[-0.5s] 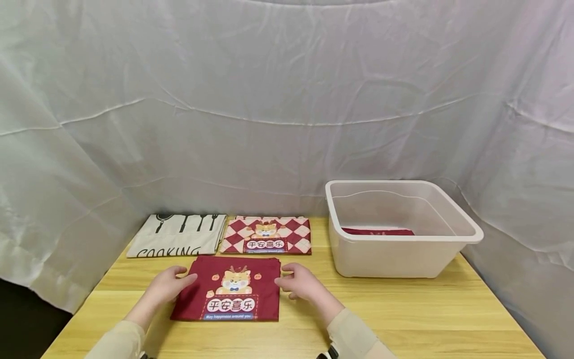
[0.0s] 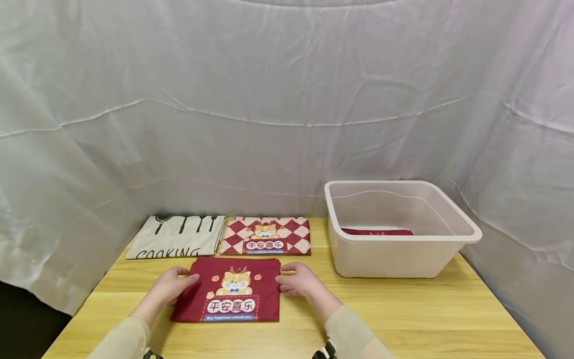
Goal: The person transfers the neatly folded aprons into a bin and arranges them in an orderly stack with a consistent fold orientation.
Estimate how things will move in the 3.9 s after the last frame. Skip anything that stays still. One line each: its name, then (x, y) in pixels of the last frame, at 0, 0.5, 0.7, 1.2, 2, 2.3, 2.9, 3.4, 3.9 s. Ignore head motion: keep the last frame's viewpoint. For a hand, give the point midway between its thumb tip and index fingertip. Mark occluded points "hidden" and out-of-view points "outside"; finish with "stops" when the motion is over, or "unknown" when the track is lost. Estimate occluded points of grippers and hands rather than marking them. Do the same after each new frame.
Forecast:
dark red folded apron with cartoon dog: (231, 288) (232, 288) (232, 287) (236, 288) (240, 272) (241, 270) (240, 267) (241, 265) hidden
left hand: (195, 274) (194, 275) (193, 275) (197, 277) (199, 265) (198, 262) (197, 258) (197, 257) unknown
right hand: (280, 274) (282, 274) (281, 274) (282, 273) (290, 260) (291, 259) (291, 256) (291, 253) unknown

